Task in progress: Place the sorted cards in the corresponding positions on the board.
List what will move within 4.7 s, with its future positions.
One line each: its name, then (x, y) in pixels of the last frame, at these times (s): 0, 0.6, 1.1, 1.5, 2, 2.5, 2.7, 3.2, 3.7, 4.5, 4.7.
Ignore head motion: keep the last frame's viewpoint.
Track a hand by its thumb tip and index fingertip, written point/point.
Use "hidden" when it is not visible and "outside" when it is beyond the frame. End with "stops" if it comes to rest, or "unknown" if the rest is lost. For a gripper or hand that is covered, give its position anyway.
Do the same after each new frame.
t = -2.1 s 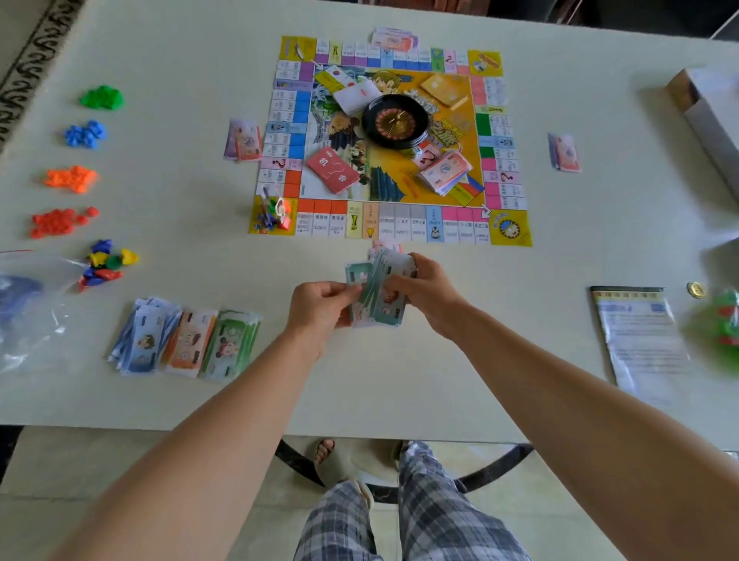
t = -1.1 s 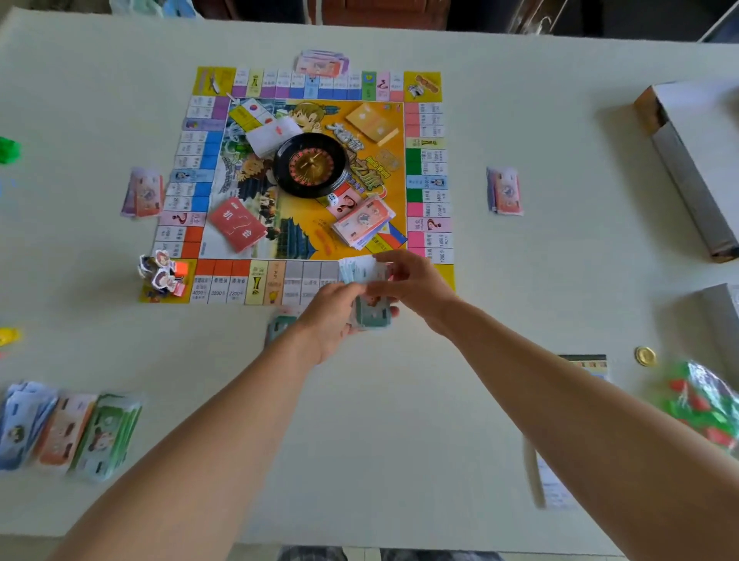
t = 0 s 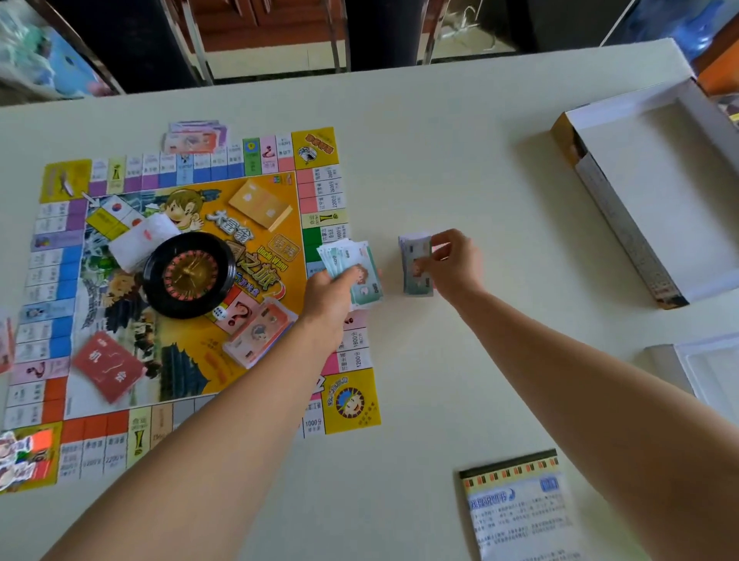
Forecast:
stack of teal play money: (351, 271) (272, 244) (149, 195) (135, 169) (113, 185) outside outside outside (1, 369) (263, 326) (264, 318)
teal play banknote: hidden (306, 231) (199, 159) (191, 140) stops
left hand: (361, 271)/(363, 267) (283, 251)/(285, 259) (151, 188)/(148, 202) (135, 164)/(139, 166) (111, 176)/(108, 186) outside outside outside outside (225, 382)/(225, 351) (240, 364)/(250, 333)
right hand: (417, 268)/(427, 246) (313, 241)/(321, 246) (210, 153)/(208, 149) (204, 125)/(194, 124) (105, 150)/(110, 158) outside outside outside outside (279, 313)/(268, 319) (277, 308)/(272, 308)

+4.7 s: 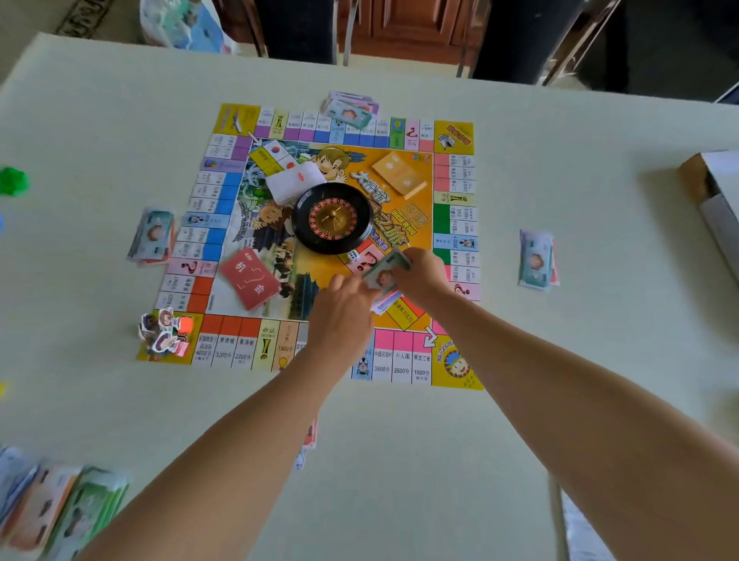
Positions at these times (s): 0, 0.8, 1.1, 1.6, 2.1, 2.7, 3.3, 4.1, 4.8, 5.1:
stack of green play money: (85, 512) (85, 512) (85, 512) (85, 512) (90, 508) (93, 509) (111, 502) (94, 511) (97, 506) (96, 504)
left hand: (372, 302)/(384, 277) (299, 342)/(313, 326) (185, 451)/(190, 436) (58, 549)/(64, 527) (78, 539)/(50, 512) (85, 536)/(50, 517) (92, 533)/(85, 488) (87, 534)/(86, 492) (88, 530)/(84, 500) (87, 528)/(69, 507)
right hand: (405, 265)/(396, 265) (364, 289)/(359, 276) (247, 397)/(229, 397) (87, 513)/(119, 452) (65, 523)/(108, 460) (71, 525)/(109, 456) (117, 504)/(97, 452) (88, 532)/(76, 491) (75, 538)/(85, 472) (77, 521)/(97, 468)

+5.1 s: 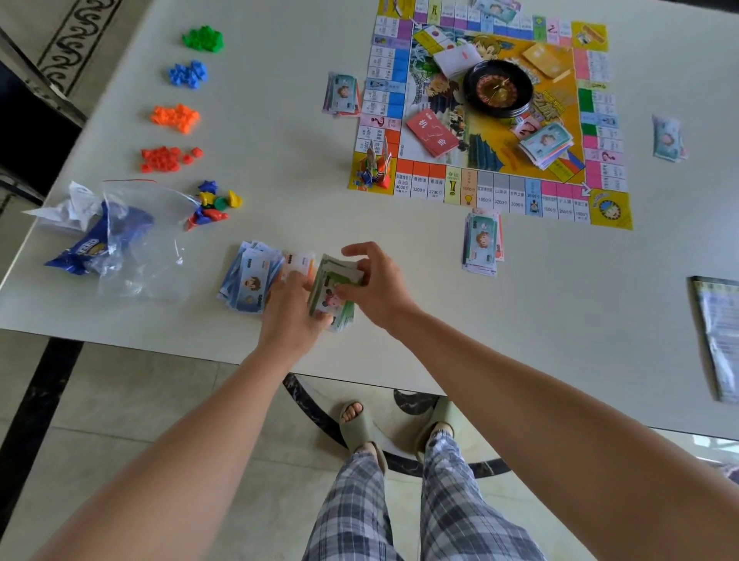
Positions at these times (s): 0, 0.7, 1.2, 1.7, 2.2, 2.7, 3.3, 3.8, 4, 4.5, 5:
stack of green play money: (335, 289) (495, 239) (520, 219) (444, 201) (512, 160) (647, 127) (638, 82) (529, 3) outside outside outside
green play banknote: hidden hidden hidden hidden hidden hidden hidden (549, 17) (514, 5) (493, 9) (499, 6)
left hand: (330, 306)/(313, 290) (509, 242)/(518, 235) (528, 218)/(535, 218) (452, 201)/(453, 200) (534, 159)/(512, 177) (650, 138)/(656, 138) (655, 84)/(635, 92) (535, 15)/(540, 15) (507, 10)/(515, 6) (491, 7)/(493, 4) (473, 2)/(463, 6)
right hand: (339, 289)/(347, 253) (494, 227)/(508, 228) (530, 206)/(528, 205) (493, 225)/(493, 219) (527, 186)/(539, 185) (683, 139)/(683, 137) (660, 89)/(666, 94) (570, 22)/(562, 22) (540, 1)/(529, 3) outside outside

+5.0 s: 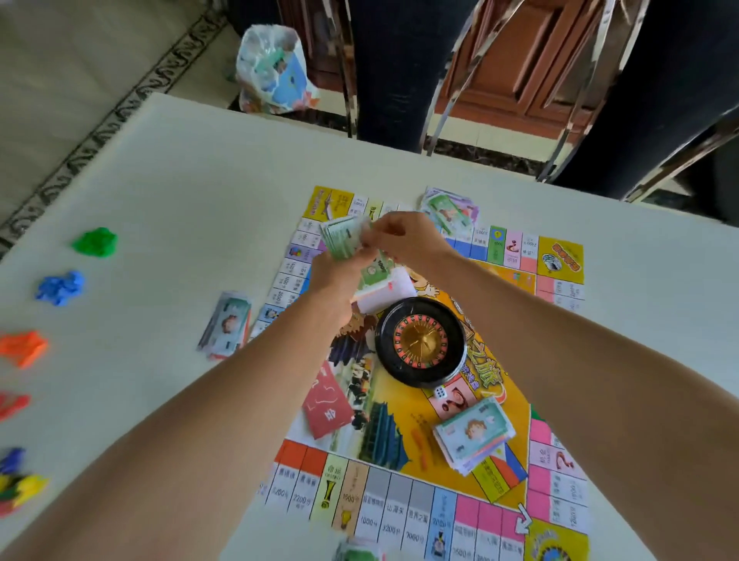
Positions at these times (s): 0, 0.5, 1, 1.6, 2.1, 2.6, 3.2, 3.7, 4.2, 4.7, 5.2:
stack of green play money: (356, 249) (214, 297) (126, 342) (261, 380) outside outside (472, 512) (476, 426) (473, 431) (469, 438) (469, 438)
left hand: (381, 251)/(371, 250) (226, 296)/(227, 297) (148, 338)/(156, 341) (268, 405)/(268, 416) outside outside (435, 551)/(419, 506) (464, 472)/(472, 437) (458, 480)/(473, 441) outside outside
right hand: (363, 232)/(370, 243) (232, 280)/(234, 282) (246, 314)/(250, 300) (248, 360)/(262, 372) outside outside (497, 520)/(495, 494) (489, 418)/(488, 402) (489, 437)/(473, 422) outside outside

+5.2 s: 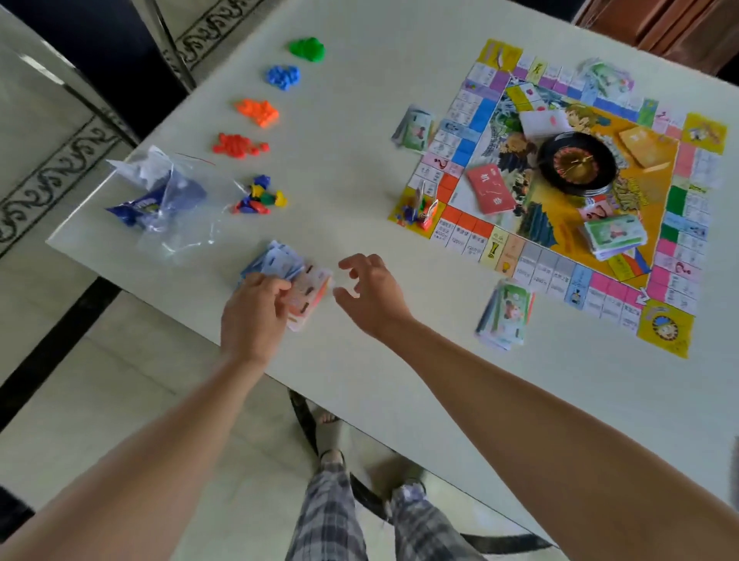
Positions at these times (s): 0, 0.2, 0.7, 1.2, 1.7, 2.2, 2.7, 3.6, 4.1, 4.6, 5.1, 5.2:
stack of orange play money: (305, 294) (300, 289) (302, 295) (306, 295) (314, 299) (380, 290) (460, 278) (652, 246) (721, 241) (697, 213) (620, 114) (592, 99)
orange play banknote: hidden hidden hidden hidden hidden hidden (500, 294) (505, 322) stops
orange play banknote: hidden hidden hidden hidden hidden hidden hidden hidden hidden hidden (632, 144) (632, 105)
left hand: (279, 301)/(284, 287) (274, 297)/(277, 282) (286, 303)/(281, 288) (293, 298)/(285, 285) (314, 306)/(317, 299) (404, 302)/(409, 302) (474, 289)/(485, 289) (670, 256)/(671, 255) (738, 243)/outside (738, 213)/(713, 220) (647, 122)/(629, 132) (617, 98)/(608, 110)
right hand: (336, 288)/(341, 264) (279, 313)/(320, 261) (271, 318)/(318, 273) (275, 318)/(322, 276) (327, 286)/(327, 279) (397, 270)/(402, 280) (511, 289)/(520, 281) (687, 258)/(681, 264) outside outside/(733, 219) (661, 135)/(663, 127) (659, 112)/(663, 106)

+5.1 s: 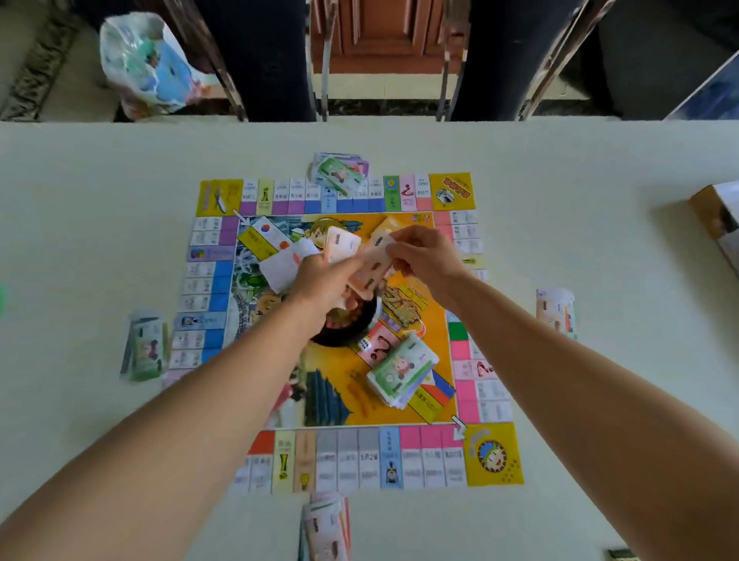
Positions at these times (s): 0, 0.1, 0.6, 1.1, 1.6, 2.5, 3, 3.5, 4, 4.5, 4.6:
stack of orange play money: (339, 252) (310, 240) (293, 191) (249, 221) (40, 350) (77, 404) (195, 473) (328, 480) (399, 370) (395, 373) (401, 363)
orange play banknote: (374, 265) (356, 223) (340, 177) stops
left hand: (365, 256)/(359, 265) (329, 235)/(333, 242) (304, 196)/(311, 197) (270, 215)/(272, 221) (61, 349)/(74, 340) (66, 432)/(67, 425) (171, 468)/(182, 469) (310, 498)/(318, 491) (374, 419)/(390, 394) (391, 402)/(394, 375) (390, 404)/(392, 384)
right hand: (391, 253)/(388, 246) (380, 227)/(378, 222) (359, 184)/(369, 170) (266, 197)/(273, 203) (152, 308)/(149, 309) (105, 382)/(97, 389) (199, 451)/(188, 465) (336, 488)/(337, 451) (421, 358)/(414, 339) (414, 363)/(402, 356) (414, 370)/(397, 367)

